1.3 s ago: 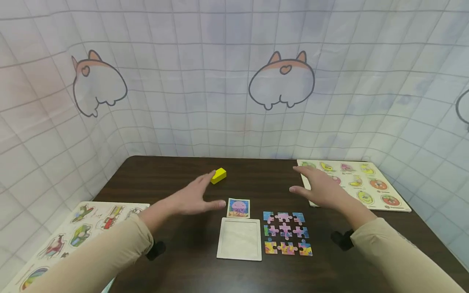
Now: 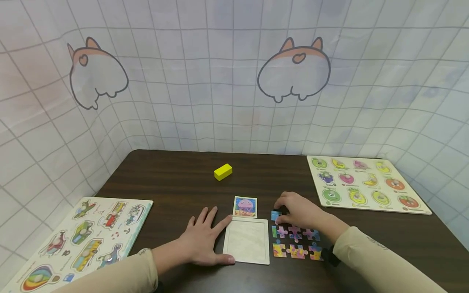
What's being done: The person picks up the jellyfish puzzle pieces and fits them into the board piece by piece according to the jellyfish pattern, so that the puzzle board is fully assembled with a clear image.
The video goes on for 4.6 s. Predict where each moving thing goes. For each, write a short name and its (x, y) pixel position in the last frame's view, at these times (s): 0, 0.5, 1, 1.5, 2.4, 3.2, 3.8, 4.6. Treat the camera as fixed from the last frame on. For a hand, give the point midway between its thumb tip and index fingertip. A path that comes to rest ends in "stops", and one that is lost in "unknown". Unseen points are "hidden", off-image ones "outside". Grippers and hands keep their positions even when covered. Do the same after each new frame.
blue corner jigsaw piece with a pink patch: (276, 216) (274, 216) (265, 213) (244, 228) (236, 228) stops
right hand: (273, 213) (271, 215) (264, 209) (243, 222) (240, 225) (240, 227) (270, 208) (290, 212)

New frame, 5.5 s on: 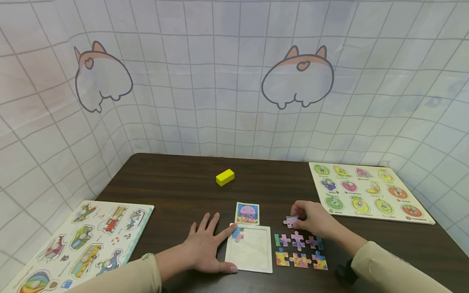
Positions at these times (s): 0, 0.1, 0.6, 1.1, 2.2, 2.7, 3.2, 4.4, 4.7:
pink jigsaw piece with jellyfish head: (292, 221) (292, 220) (284, 218) (266, 222) (248, 234) stops
right hand: (289, 219) (289, 218) (282, 215) (267, 220) (250, 229) (250, 228) (249, 228) (277, 217) (297, 215)

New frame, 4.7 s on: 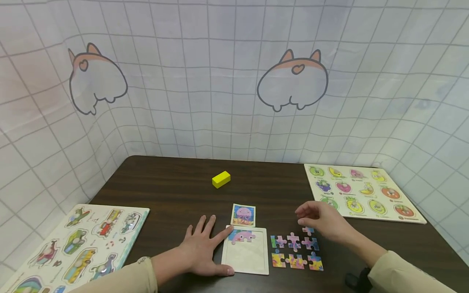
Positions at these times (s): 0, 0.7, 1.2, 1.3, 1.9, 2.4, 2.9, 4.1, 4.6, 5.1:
blue corner jigsaw piece with a pink tab: (309, 230) (309, 230) (308, 226) (308, 225) (302, 220) (281, 223) (262, 236) (258, 236) stops
right hand: (293, 216) (305, 223) (303, 224) (304, 224) (298, 216) (279, 220) (262, 229) (258, 230) (258, 231) (263, 227)

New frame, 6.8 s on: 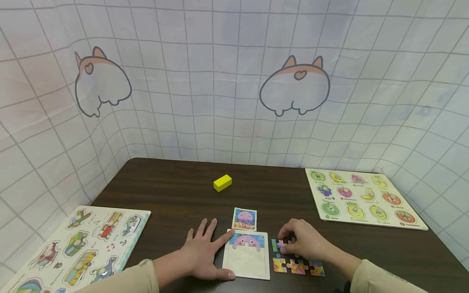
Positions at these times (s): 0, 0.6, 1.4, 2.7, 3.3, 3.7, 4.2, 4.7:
green and pink edge jigsaw piece: (278, 246) (278, 246) (268, 241) (236, 252) stops
right hand: (277, 243) (277, 242) (267, 235) (237, 244) stops

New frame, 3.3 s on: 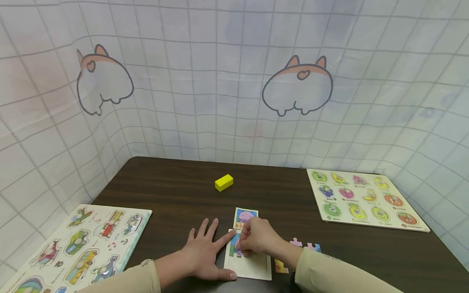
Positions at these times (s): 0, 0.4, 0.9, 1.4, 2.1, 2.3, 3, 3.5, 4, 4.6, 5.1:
pink cross-shaped jigsaw piece: (296, 243) (296, 243) (296, 243) (296, 243) (296, 243) (296, 243) (296, 243) (296, 243) (297, 247) (291, 242) (280, 236)
right hand: (238, 243) (238, 244) (238, 244) (238, 244) (240, 244) (243, 243) (285, 236) (294, 240) (291, 243) (286, 236) (277, 233)

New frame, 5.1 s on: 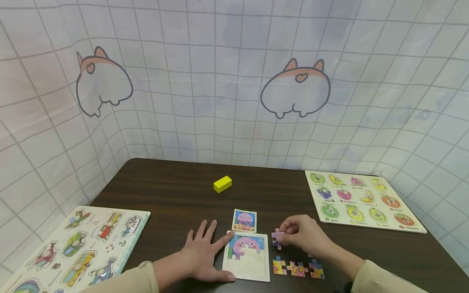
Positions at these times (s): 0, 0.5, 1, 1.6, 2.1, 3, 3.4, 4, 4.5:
pink cross-shaped jigsaw piece: (278, 238) (255, 249) (247, 254) stops
right hand: (276, 234) (254, 242) (247, 246) (247, 248) (247, 248) (247, 247) (251, 245) (288, 240) (314, 240)

